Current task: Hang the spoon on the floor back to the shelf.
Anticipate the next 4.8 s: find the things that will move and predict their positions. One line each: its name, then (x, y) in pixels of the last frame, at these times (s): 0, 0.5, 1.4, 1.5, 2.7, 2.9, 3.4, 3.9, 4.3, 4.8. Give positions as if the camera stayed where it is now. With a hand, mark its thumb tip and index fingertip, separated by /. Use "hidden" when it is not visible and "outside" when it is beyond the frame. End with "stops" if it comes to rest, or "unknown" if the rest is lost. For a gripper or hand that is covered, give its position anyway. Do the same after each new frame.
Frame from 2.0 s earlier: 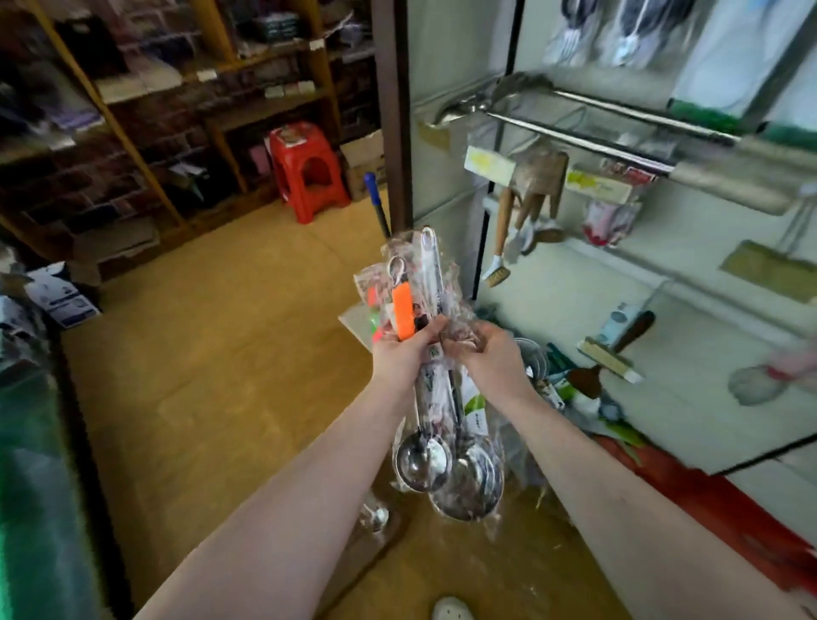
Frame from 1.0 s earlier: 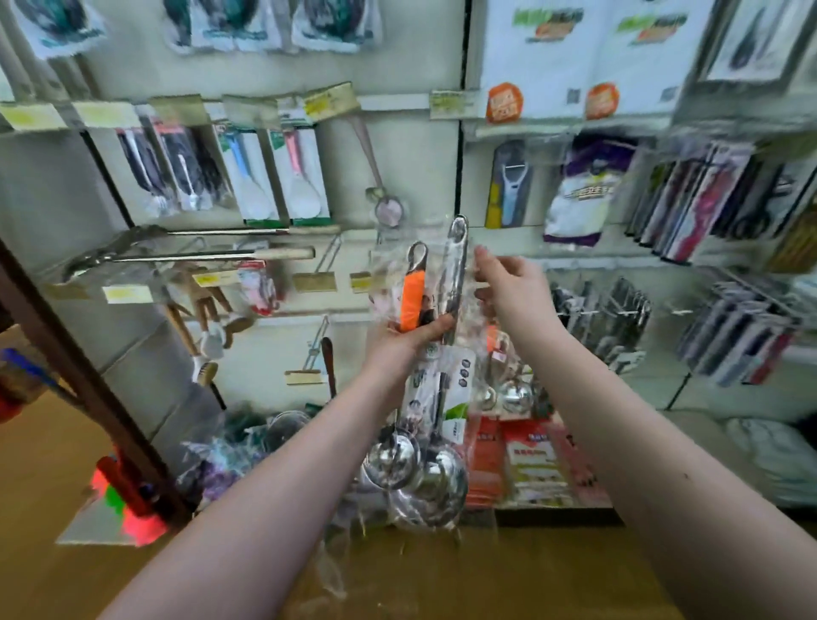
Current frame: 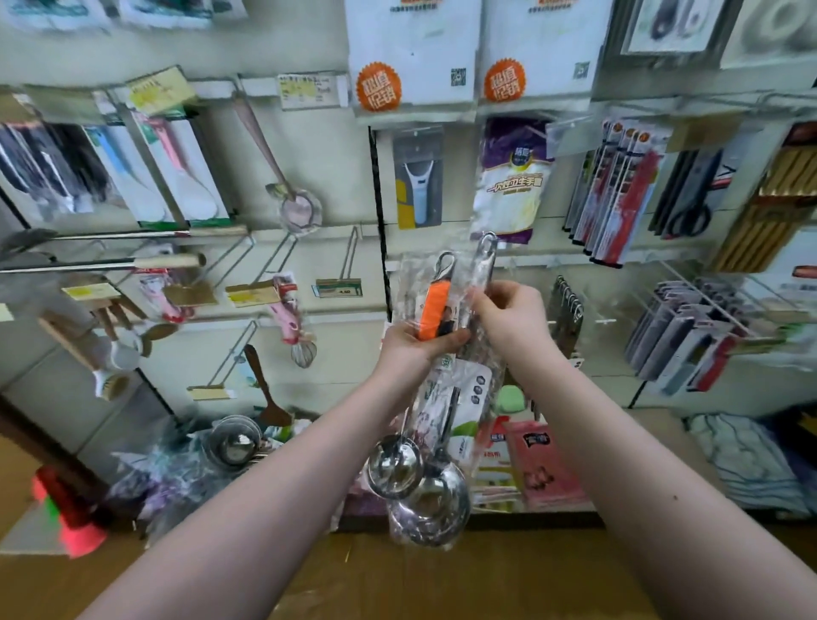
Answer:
all-steel ladle with white and green label: (454, 399) (440, 358) (456, 406) (459, 407) (468, 393) (463, 388) (456, 373) (451, 363) stops
orange-handled steel ladle: (416, 380) (387, 347) (409, 381) (411, 383) (424, 371) (428, 368) (425, 364) (412, 369) (390, 388) (377, 391)
left hand: (467, 335)/(458, 336) (409, 299)/(411, 300) (431, 346)/(427, 348) (434, 349)/(431, 352) (438, 339)/(436, 344) (443, 340)/(442, 341) (444, 339)/(443, 337) (437, 337)/(434, 336) (415, 351)/(416, 351) (410, 359)/(412, 354)
right hand: (469, 284)/(471, 284) (451, 288)/(457, 284) (454, 359)/(453, 357) (458, 362)/(455, 360) (463, 352)/(458, 355) (463, 352)/(458, 349) (463, 347)/(459, 342) (458, 348)/(455, 349) (415, 298)/(422, 288) (390, 324)/(402, 321)

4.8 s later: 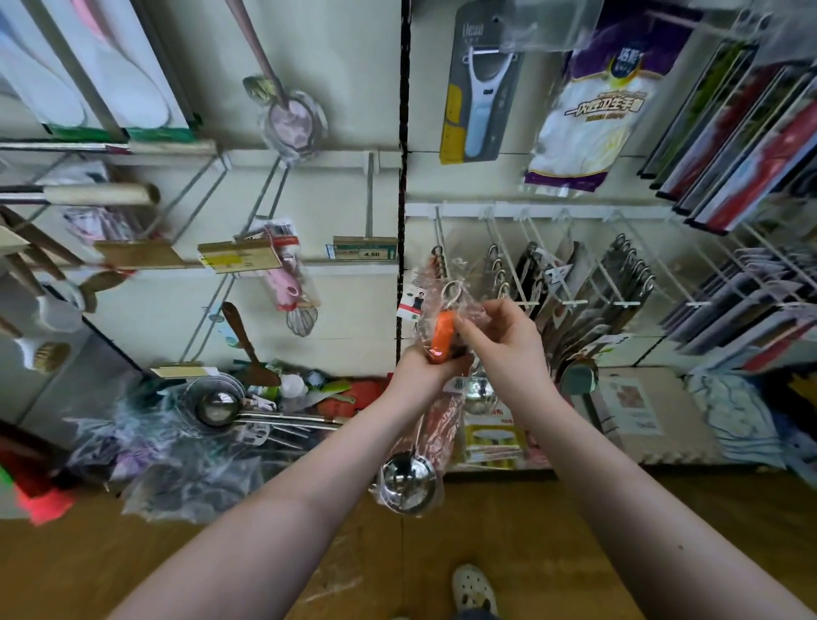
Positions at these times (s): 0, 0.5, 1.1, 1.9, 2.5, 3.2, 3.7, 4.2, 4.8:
orange-handled steel ladle: (426, 399) (412, 388) (414, 406) (434, 407) (441, 353) (433, 335) stops
left hand: (473, 358)/(471, 347) (431, 313)/(436, 307) (423, 332)/(434, 331) (437, 333)/(441, 335) (438, 321)/(435, 327) (417, 315)/(405, 327) (236, 432)/(242, 437) outside outside
right hand: (456, 316)/(468, 308) (440, 335)/(448, 337) (435, 345)/(441, 341) (451, 342)/(455, 336) (448, 320)/(447, 309) (437, 337)/(431, 331) (270, 428)/(260, 426) outside outside

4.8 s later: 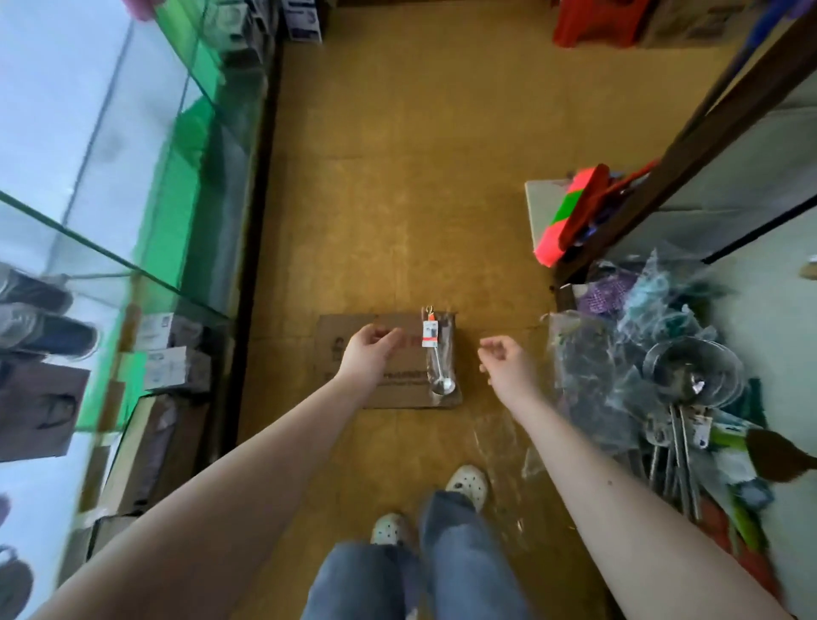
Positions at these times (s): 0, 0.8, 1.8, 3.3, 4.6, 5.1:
orange-handled steel ladle: (435, 353) (435, 351) (499, 235) hidden hidden hidden
left hand: (399, 328)/(399, 337) (420, 373)/(418, 377) (517, 292)/(491, 273) unknown
right hand: (478, 347)/(476, 343) (450, 385)/(458, 397) (526, 315)/(526, 323) unknown

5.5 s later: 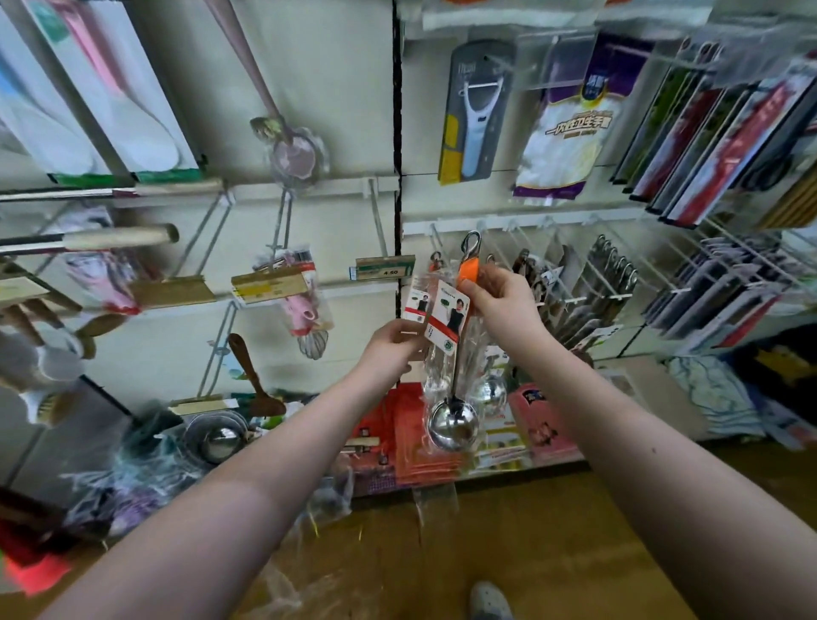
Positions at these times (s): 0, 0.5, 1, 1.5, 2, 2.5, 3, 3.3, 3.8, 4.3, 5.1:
orange-handled steel ladle: (460, 345) (455, 374) (464, 386) (467, 368) (457, 350) (458, 338) (449, 343) (449, 343) (449, 343) (450, 358) (448, 350)
left hand: (426, 336)/(427, 329) (424, 338)/(427, 335) (424, 347)/(420, 346) (435, 335)/(431, 338) (441, 312)/(446, 316) (441, 306)/(450, 314) (441, 330)/(440, 330) (440, 360)/(433, 355) (453, 359)/(413, 330) (464, 365)/(430, 318) (457, 364)/(436, 328)
right hand: (461, 280)/(453, 273) (448, 328)/(441, 326) (456, 346)/(450, 345) (457, 331)/(452, 338) (453, 324)/(460, 315) (458, 323)/(463, 316) (474, 346)/(481, 337) (475, 365)/(478, 355) (470, 351)/(469, 350) (464, 341)/(448, 326) (454, 335)/(435, 328)

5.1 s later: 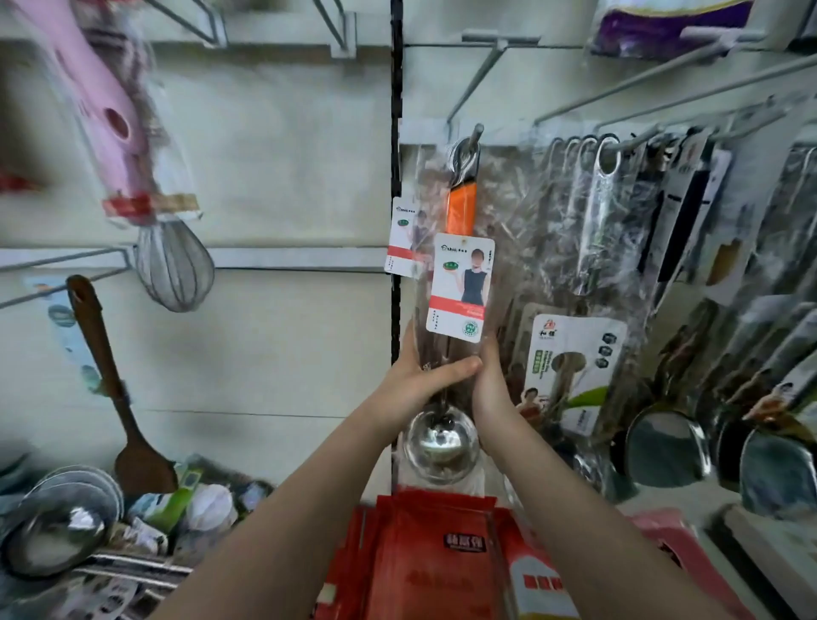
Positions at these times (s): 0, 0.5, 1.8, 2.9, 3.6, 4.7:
all-steel ladle with white and green label: (577, 339) (577, 339) (577, 339) (577, 339) (577, 339) (552, 327)
left hand: (481, 371)/(446, 316) (473, 350)/(437, 308) (462, 365)/(441, 325) (441, 339)/(407, 329) (585, 395)/(520, 352) (506, 338)/(529, 348)
right hand: (479, 321)/(445, 318) (473, 317)/(443, 316) (470, 314)/(434, 323) (511, 347)/(502, 330) (659, 388)/(666, 390) (593, 367)/(554, 366)

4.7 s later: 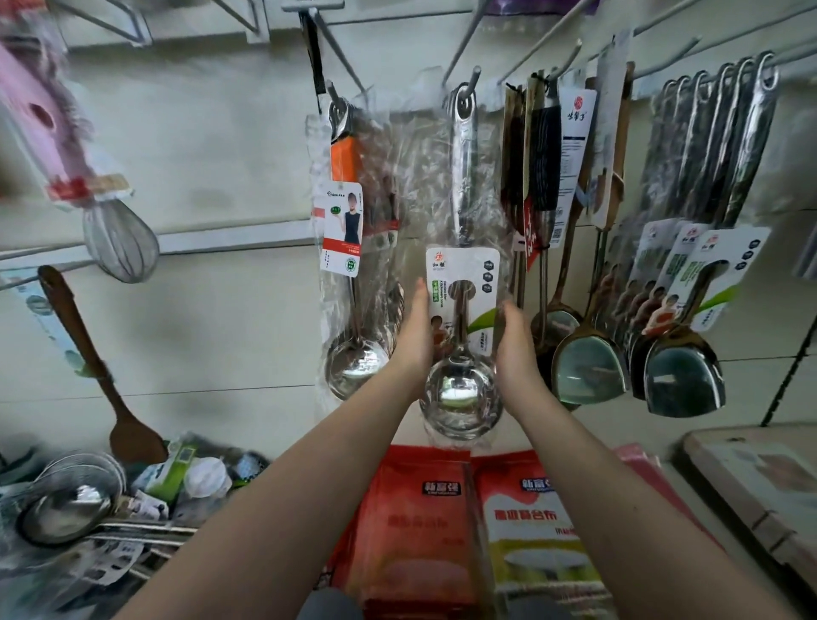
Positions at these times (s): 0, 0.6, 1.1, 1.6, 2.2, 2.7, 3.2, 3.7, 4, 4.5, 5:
left hand: (420, 278)/(452, 290) (425, 273)/(455, 294) (433, 280)/(450, 298) (420, 286)/(448, 295) (412, 272)/(447, 285) (430, 283)/(453, 295) (462, 295)/(444, 280) (644, 319)/(641, 305) (698, 311)/(668, 293) (648, 257)/(608, 266) (669, 258)/(638, 264)
right hand: (496, 295)/(479, 305) (499, 291)/(472, 299) (491, 292)/(463, 304) (494, 270)/(467, 283) (486, 282)/(446, 292) (514, 276)/(479, 299) (525, 301)/(509, 298) (675, 304)/(672, 297) (748, 303)/(747, 298) (737, 270)/(683, 277) (695, 274)/(645, 280)

